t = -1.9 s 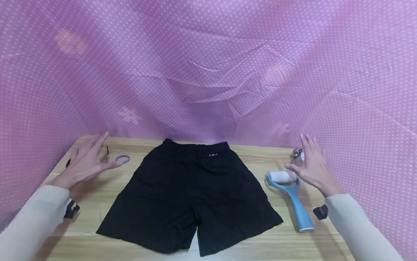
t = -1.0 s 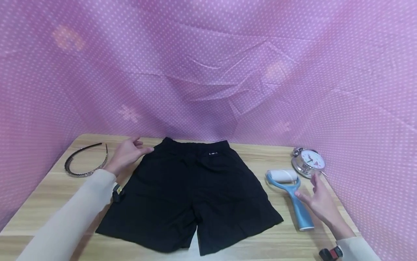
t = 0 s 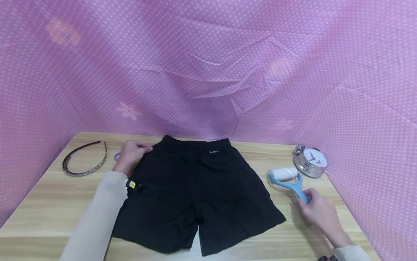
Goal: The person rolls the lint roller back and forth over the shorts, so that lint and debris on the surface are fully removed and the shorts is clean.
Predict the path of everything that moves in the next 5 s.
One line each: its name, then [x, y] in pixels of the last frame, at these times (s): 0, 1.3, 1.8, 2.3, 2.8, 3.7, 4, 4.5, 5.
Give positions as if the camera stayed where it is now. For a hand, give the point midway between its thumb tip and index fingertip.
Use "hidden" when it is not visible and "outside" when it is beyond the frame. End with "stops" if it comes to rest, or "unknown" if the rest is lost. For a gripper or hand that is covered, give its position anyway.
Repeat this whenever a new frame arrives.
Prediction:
blue lint roller with white roll: [296, 187] [239, 117] [184, 123] [175, 136] [173, 142] [175, 141] [176, 141] [180, 141] [189, 141]
right hand: [296, 196] [242, 122] [188, 126] [178, 139] [176, 143] [177, 144] [178, 144] [183, 144] [191, 144]

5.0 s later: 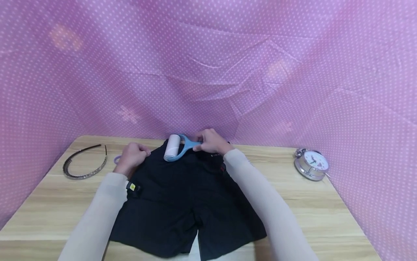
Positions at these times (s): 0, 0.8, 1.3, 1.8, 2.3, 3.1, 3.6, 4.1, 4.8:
blue lint roller with white roll: [188, 144] [199, 144] [204, 145] [206, 144] [211, 143] [222, 145] [227, 144] [237, 146] [242, 148]
right hand: [191, 146] [203, 147] [207, 147] [209, 147] [214, 147] [225, 148] [230, 147] [239, 150] [244, 151]

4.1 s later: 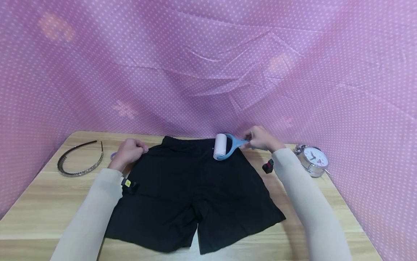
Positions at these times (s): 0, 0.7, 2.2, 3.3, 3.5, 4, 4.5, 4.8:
blue lint roller with white roll: [236, 143] [241, 144] [249, 145] [257, 145] [260, 145] [270, 148] [278, 151] [279, 150]
right hand: [238, 146] [244, 148] [252, 149] [260, 150] [263, 149] [273, 152] [282, 155] [283, 156]

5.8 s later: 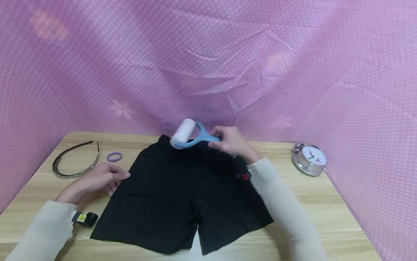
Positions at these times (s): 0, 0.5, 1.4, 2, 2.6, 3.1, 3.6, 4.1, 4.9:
blue lint roller with white roll: [203, 136] [154, 169] [154, 171] [160, 172] [170, 173] [181, 174] [188, 175] [194, 175] [198, 176]
right hand: [207, 143] [160, 170] [159, 174] [166, 176] [175, 177] [185, 177] [192, 178] [199, 179] [203, 179]

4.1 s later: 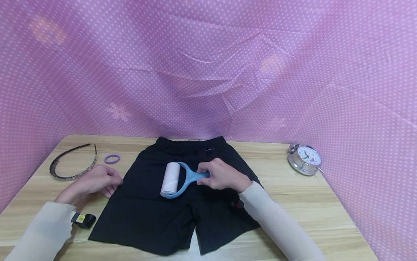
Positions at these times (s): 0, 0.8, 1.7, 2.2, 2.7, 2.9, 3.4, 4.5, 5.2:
blue lint roller with white roll: [192, 176] [195, 176] [200, 175] [203, 175] [206, 174] [207, 174] [215, 175] [227, 174] [237, 174]
right hand: [196, 179] [201, 179] [204, 178] [207, 178] [210, 177] [211, 177] [219, 178] [231, 177] [240, 176]

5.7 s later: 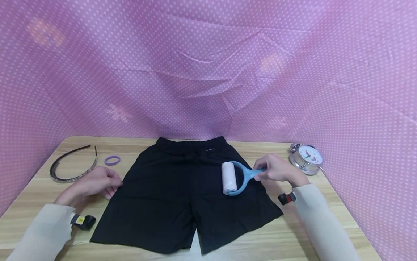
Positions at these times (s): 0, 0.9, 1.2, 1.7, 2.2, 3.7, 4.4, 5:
blue lint roller with white roll: [248, 174] [257, 174] [259, 175] [266, 175] [271, 176] [296, 180] [305, 184] [276, 160]
left hand: [119, 185] [119, 186] [119, 185] [119, 185] [119, 185] [119, 185] [121, 183] [111, 198]
right hand: [252, 177] [260, 178] [263, 178] [269, 178] [274, 179] [298, 184] [308, 190] [276, 166]

